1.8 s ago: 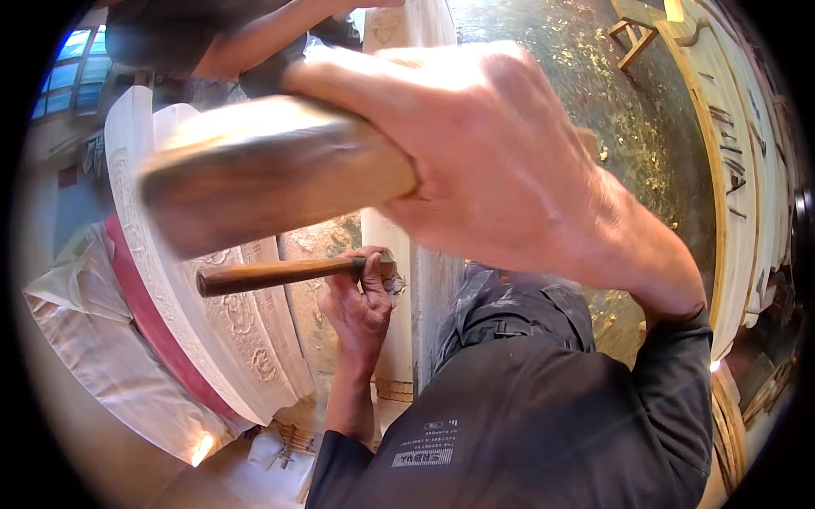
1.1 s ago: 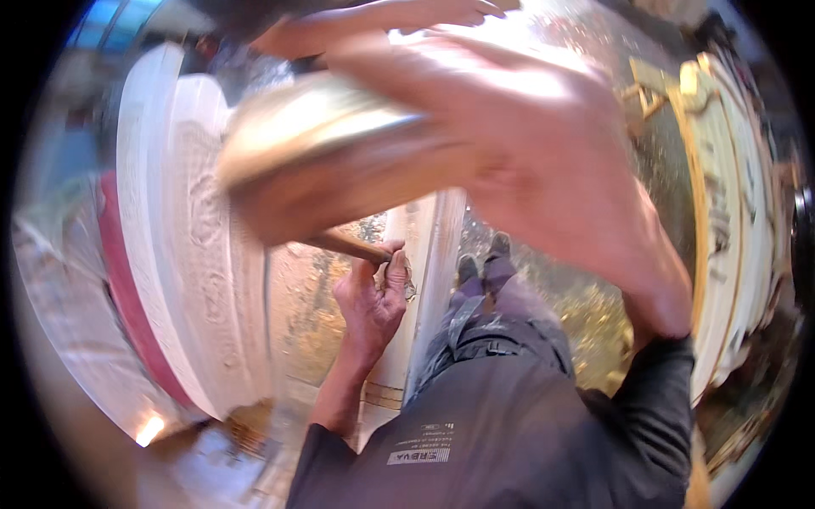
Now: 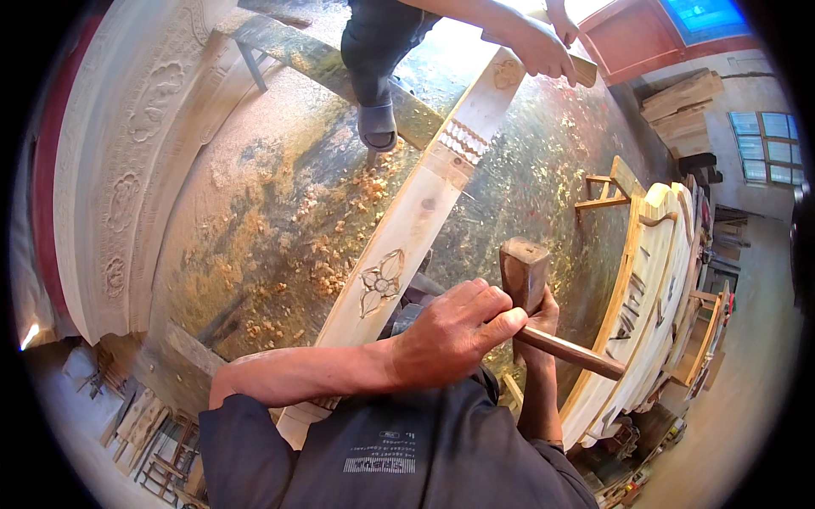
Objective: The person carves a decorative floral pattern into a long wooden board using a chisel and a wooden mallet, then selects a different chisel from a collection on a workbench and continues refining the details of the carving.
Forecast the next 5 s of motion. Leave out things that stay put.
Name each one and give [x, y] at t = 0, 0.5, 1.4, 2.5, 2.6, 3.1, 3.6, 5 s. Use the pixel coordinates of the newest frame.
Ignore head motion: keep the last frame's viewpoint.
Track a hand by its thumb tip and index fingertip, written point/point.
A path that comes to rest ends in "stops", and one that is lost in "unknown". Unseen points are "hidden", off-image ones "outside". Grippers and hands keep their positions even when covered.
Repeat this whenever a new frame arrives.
wood-handled chisel: [528, 335] [517, 329] [288, 290] [268, 261] [269, 260] [293, 237] [295, 256] [273, 267]
wooden mallet: [523, 280] [516, 283] [505, 247] [497, 271] [486, 271] [468, 248] [447, 108] [456, 125]
left hand: [497, 329]/[523, 317] [498, 334]/[519, 312] [338, 317]/[330, 304] [344, 296]/[338, 288] [345, 295]/[339, 287] [354, 293]/[345, 285] [357, 298]/[349, 291] [353, 298]/[348, 291]
right hand: [498, 302]/[514, 278] [491, 305]/[508, 281] [487, 278]/[498, 240] [472, 307]/[512, 249] [467, 306]/[503, 244] [472, 271]/[495, 204] [523, 215]/[555, 140] [510, 175]/[554, 85]

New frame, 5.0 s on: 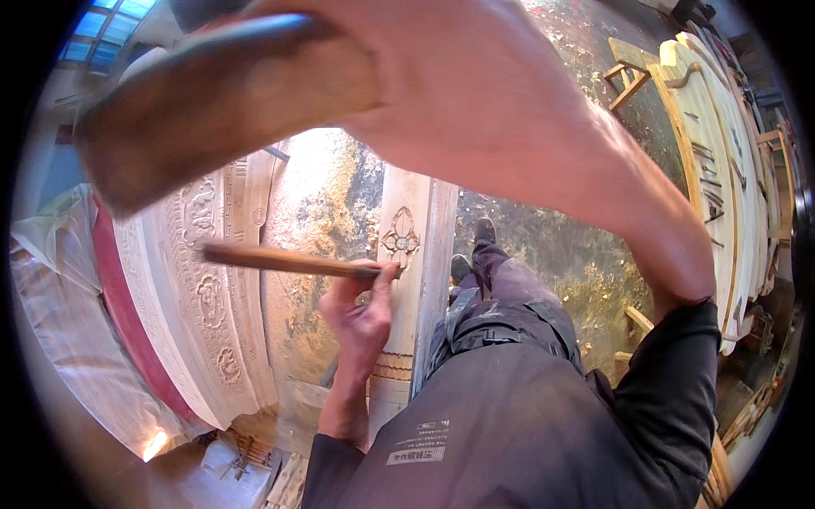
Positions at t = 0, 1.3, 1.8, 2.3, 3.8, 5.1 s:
wood-handled chisel: [306, 265] [315, 306] [428, 281] [469, 261] [310, 239] [321, 216]
wooden mallet: [248, 102] [516, 125] [541, 120] [629, 224] [572, 160] [274, 88]
left hand: [383, 266]/[376, 262] [381, 279]/[376, 272] [391, 294]/[396, 267] [406, 276]/[407, 263] [377, 252]/[370, 249] [386, 246]/[375, 247]
right hand: [323, 93]/[276, 42] [506, 174]/[513, 122] [514, 163]/[536, 105] [587, 169]/[604, 113] [524, 218]/[549, 145] [355, 94]/[301, 23]

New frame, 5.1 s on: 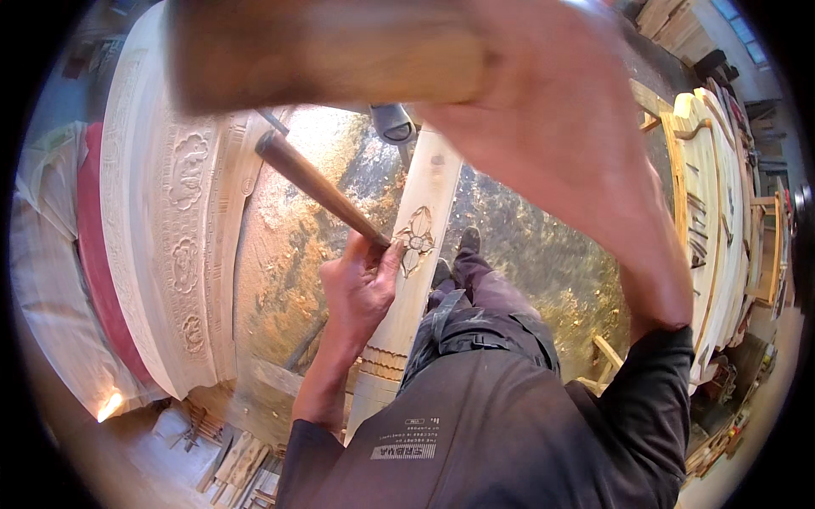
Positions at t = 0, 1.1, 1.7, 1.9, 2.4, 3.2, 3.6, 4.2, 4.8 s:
wood-handled chisel: [334, 201] [348, 196] [350, 193] [356, 219] [323, 239] [370, 248] [359, 252] [348, 212] [540, 327]
wooden mallet: [344, 53] outside [334, 97] [336, 95] [367, 76] [360, 190] [342, 187] [601, 133] [594, 200]
left hand: [396, 243]/[385, 242] [390, 227]/[377, 218] [393, 231]/[380, 219] [405, 243]/[391, 232] [353, 211]/[366, 261] [400, 221]/[397, 264] [400, 226]/[392, 268] [400, 215]/[381, 228] [552, 318]/[512, 308]
right hand: [426, 85]/outside [377, 40]/outside [401, 70]/[339, 35] [400, 74]/[340, 24] [444, 71]/[393, 1] [435, 109]/[389, 85] [434, 133]/[370, 55] [554, 187]/[558, 154] [571, 228]/[571, 206]

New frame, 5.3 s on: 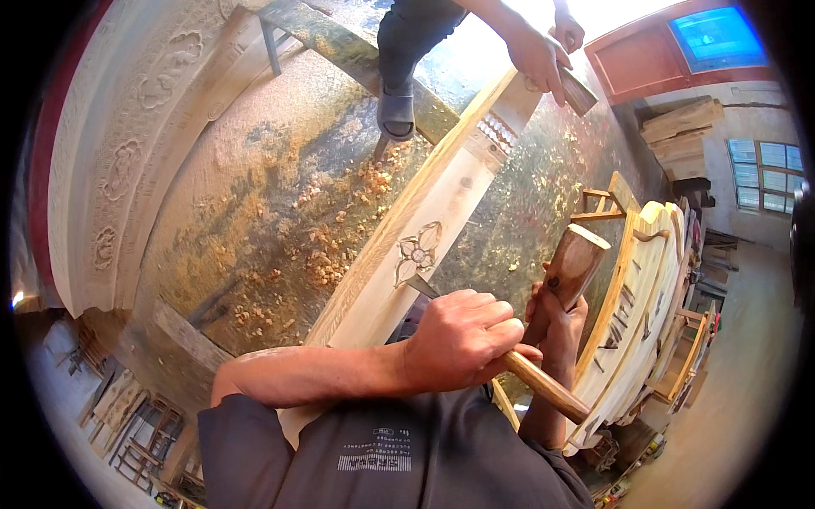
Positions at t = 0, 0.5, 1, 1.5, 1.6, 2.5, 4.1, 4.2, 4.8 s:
wood-handled chisel: [513, 361] [512, 356] [510, 340] [511, 321] [510, 319] [511, 354] [527, 301] [523, 360] [334, 211]
wooden mallet: [572, 270] [573, 269] [630, 313] [719, 362] [739, 390] [668, 344] [639, 266] [685, 302] [617, 280]
left hand: [528, 352]/[488, 345] [529, 347]/[489, 342] [533, 330]/[485, 327] [533, 308]/[488, 312] [531, 308]/[487, 312] [533, 352]/[492, 342] [544, 301]/[500, 298] [545, 349]/[503, 335] [401, 247]/[403, 239]
right hand: [542, 290]/[545, 271] [541, 290]/[544, 273] [583, 306]/[627, 282] [693, 317]/[717, 291] [698, 353]/[716, 324] [619, 320]/[665, 301] [637, 270]/[664, 243] [627, 285]/[663, 254] [565, 289]/[585, 262]

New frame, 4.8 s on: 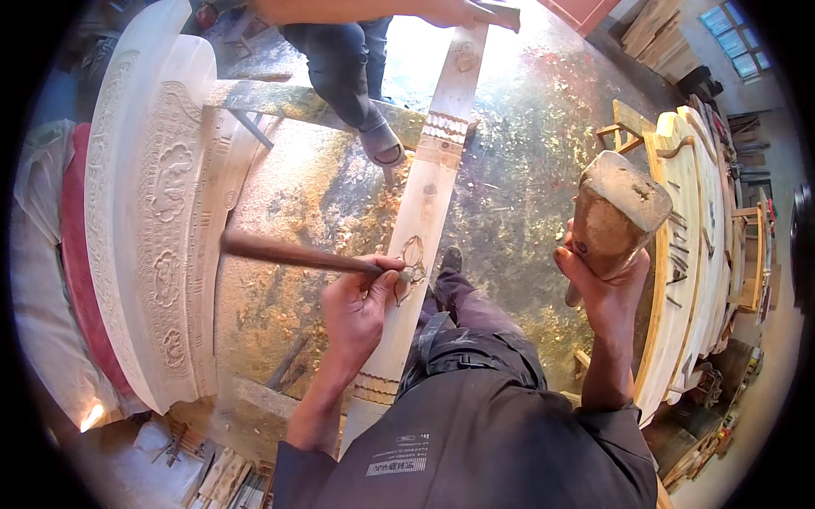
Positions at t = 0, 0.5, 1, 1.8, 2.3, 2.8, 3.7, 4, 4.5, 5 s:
wood-handled chisel: [325, 261] [308, 242] [304, 247] [304, 246] [311, 241] [313, 242] [318, 242] [326, 242] [343, 239] [317, 196]
wooden mallet: [614, 223] [599, 217] [591, 213] [572, 207] [496, 196] [226, 240] [246, 200] [254, 224] [314, 168] [567, 192]
left hand: [392, 269]/[393, 262] [383, 246]/[374, 242] [382, 247]/[373, 245] [381, 245]/[373, 244] [387, 246]/[378, 244] [403, 267]/[379, 245] [361, 238]/[364, 242] [364, 236]/[369, 240] [388, 235]/[386, 234] [388, 230]/[383, 226]
right hand: [560, 254]/[573, 218] [549, 252]/[560, 230] [543, 249]/[554, 229] [524, 248]/[543, 222] [492, 221]/[506, 154] [319, 173]/[304, 142] [327, 111]/[314, 102] [333, 76]/[316, 55] [424, 128]/[381, 49] [536, 228]/[547, 208]

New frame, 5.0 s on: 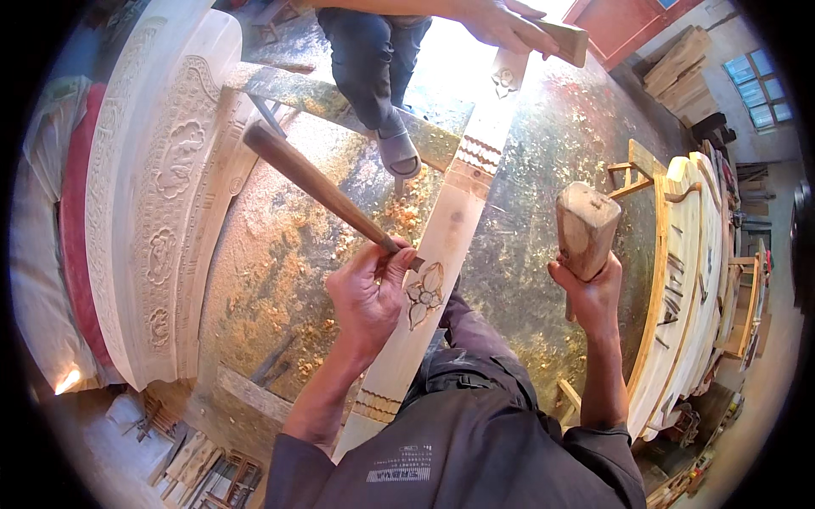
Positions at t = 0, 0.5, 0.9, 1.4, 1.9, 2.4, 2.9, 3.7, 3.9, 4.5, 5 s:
wood-handled chisel: [341, 206] [356, 214] [355, 215] [414, 211] [414, 223] [330, 232] [364, 234] [423, 217] [445, 217] [467, 232] [323, 225]
wooden mallet: [586, 235] [570, 238] [565, 235] [695, 129] [500, 144] [605, 163] [605, 182] [609, 181] [629, 173] [584, 188] [650, 215]
left hand: [410, 252]/[405, 247] [413, 262]/[410, 257] [413, 261]/[410, 256] [428, 263]/[421, 259] [429, 266]/[419, 263] [396, 255]/[393, 242] [411, 260]/[414, 244] [420, 258]/[430, 244] [426, 259]/[433, 242] [434, 262]/[435, 250] [396, 240]/[389, 213]
right hand: [552, 266]/[565, 248] [540, 271]/[554, 246] [537, 267]/[553, 235] [581, 154]/[603, 86] [566, 142]/[564, 91] [567, 213]/[593, 163] [574, 225]/[599, 180] [577, 225]/[602, 181] [590, 217]/[616, 175] [603, 203]/[625, 144] [602, 244]/[623, 223]

